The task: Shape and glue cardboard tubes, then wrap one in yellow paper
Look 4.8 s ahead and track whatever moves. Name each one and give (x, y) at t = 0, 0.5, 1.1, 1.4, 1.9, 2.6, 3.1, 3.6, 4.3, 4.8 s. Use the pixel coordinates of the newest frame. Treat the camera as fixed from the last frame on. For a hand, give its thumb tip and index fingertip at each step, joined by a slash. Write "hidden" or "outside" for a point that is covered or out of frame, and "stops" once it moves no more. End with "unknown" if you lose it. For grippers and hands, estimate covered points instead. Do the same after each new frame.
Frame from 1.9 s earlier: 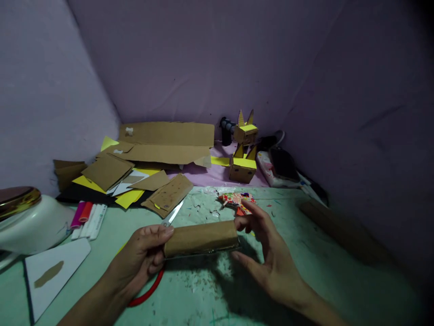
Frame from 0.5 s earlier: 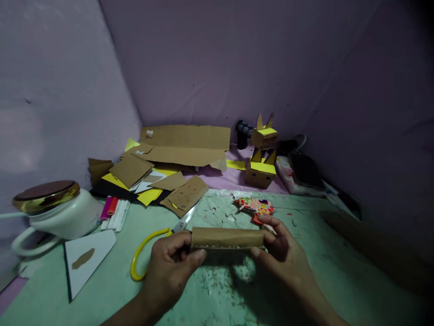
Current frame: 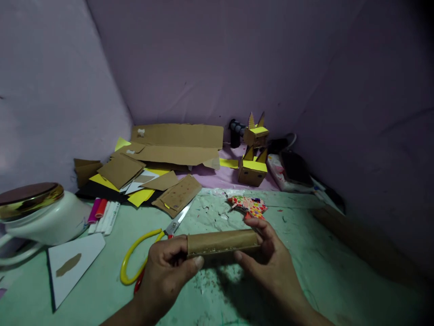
brown cardboard tube: (224, 243) (224, 246) (223, 244) (222, 242) (211, 237) (212, 239) (212, 240) (214, 241) (220, 246) (221, 266)
left hand: (202, 258)/(205, 261) (203, 258)/(201, 266) (201, 255)/(198, 262) (203, 253)/(202, 254) (196, 244)/(197, 235) (193, 248)/(196, 233) (193, 252)/(197, 241) unknown
right hand: (235, 252)/(244, 226) (236, 254)/(250, 238) (235, 255)/(251, 243) (236, 252)/(250, 240) (243, 250)/(250, 232) (245, 253)/(255, 228) (246, 251)/(258, 231) (250, 251)/(258, 238) (267, 268)/(247, 245) (243, 296)/(232, 263)

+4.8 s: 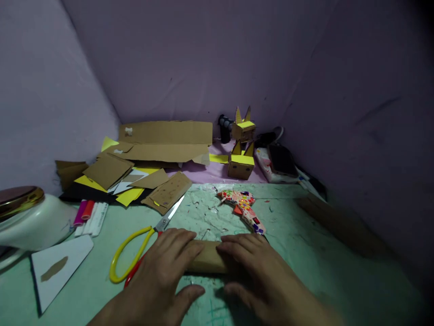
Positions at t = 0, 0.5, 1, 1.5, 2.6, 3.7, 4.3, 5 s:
brown cardboard tube: (208, 256) (223, 263) (224, 267) (222, 271) (221, 271) (226, 228) (205, 208) (213, 219)
left hand: (191, 276)/(203, 245) (201, 271)/(217, 255) (205, 274)/(217, 264) (203, 274)/(216, 264) (204, 281)/(219, 270) (189, 203)/(187, 204) (193, 214)/(191, 204) (202, 228)/(202, 212)
right hand: (229, 283)/(218, 253) (242, 287)/(233, 267) (246, 280)/(234, 276) (242, 275)/(234, 273) (242, 290)/(231, 275) (240, 218)/(221, 241) (243, 224)/(237, 211) (235, 228)/(228, 217)

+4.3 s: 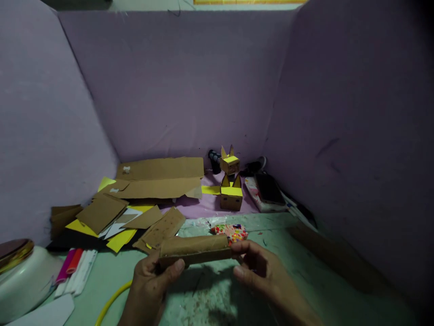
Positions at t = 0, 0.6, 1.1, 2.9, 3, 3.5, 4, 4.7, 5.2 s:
brown cardboard tube: (197, 250) (204, 263) (215, 267) (213, 269) (213, 269) (215, 267) (217, 267) (210, 265) (210, 266)
left hand: (185, 259)/(184, 246) (193, 275)/(194, 255) (201, 283)/(203, 264) (201, 276)/(201, 263) (198, 277)/(199, 264) (199, 275)/(204, 271) (203, 271)/(205, 264) (199, 268)/(200, 258) (198, 273)/(198, 260)
right hand: (233, 267)/(230, 251) (225, 273)/(220, 259) (224, 278)/(220, 275) (222, 267)/(222, 275) (224, 269)/(224, 277) unknown

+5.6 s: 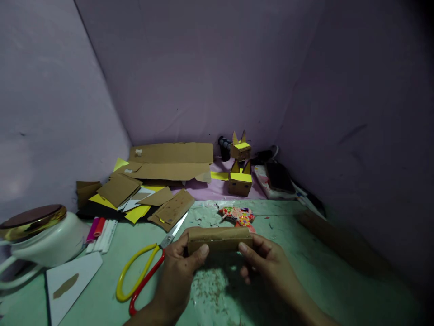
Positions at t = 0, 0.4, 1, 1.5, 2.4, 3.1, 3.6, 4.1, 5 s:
brown cardboard tube: (220, 240) (220, 239) (219, 239) (223, 244) (219, 242) (227, 281) (225, 279) (232, 256) (228, 276)
left hand: (209, 244)/(209, 237) (210, 245)/(209, 233) (209, 244)/(209, 237) (214, 251)/(215, 240) (208, 243)/(206, 231) (209, 297)/(230, 280) (240, 291)/(233, 254) (228, 307)/(205, 220) (217, 288)/(224, 263)
right hand: (233, 243)/(231, 245) (235, 240)/(231, 243) (232, 242)/(231, 244) (237, 244)/(238, 246) (253, 248)/(239, 214) (236, 313)/(210, 288) (218, 292)/(214, 256) (230, 271)/(224, 237) (245, 290)/(227, 263)

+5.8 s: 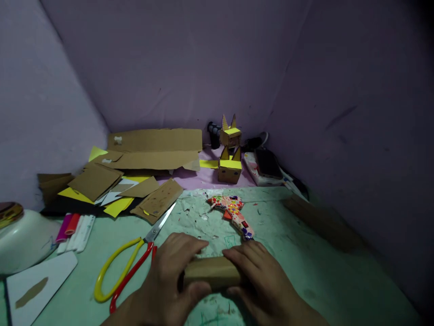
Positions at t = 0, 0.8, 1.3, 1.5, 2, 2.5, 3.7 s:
brown cardboard tube: (215, 273) (204, 241) (185, 228) (186, 227) (192, 229) (206, 235) (212, 236)
left hand: (205, 276)/(209, 247) (171, 231)/(170, 215) (169, 224)/(167, 221) (168, 222)/(164, 217) (176, 235)/(172, 222) (189, 246)/(183, 231) (195, 246)/(198, 238)
right hand: (232, 283)/(223, 256) (212, 229)/(196, 252) (224, 244)/(215, 225) (227, 238)/(227, 227) (223, 243)/(218, 231) (216, 245)/(212, 245) (217, 240)/(219, 241)

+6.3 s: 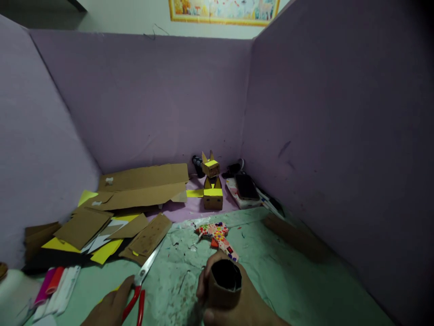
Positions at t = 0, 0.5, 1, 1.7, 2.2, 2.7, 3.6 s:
brown cardboard tube: (223, 290) (223, 285) (220, 292) (216, 298) (214, 296) (213, 295) (222, 279)
scissors with yellow and red handles: hidden hidden (180, 314) (177, 320) (174, 325) (161, 316) (133, 298)
right hand: outside/(208, 281) outside/(206, 291) outside/(205, 300) outside/(202, 308) outside/(202, 305) outside/(202, 307) (203, 289)/(206, 272)

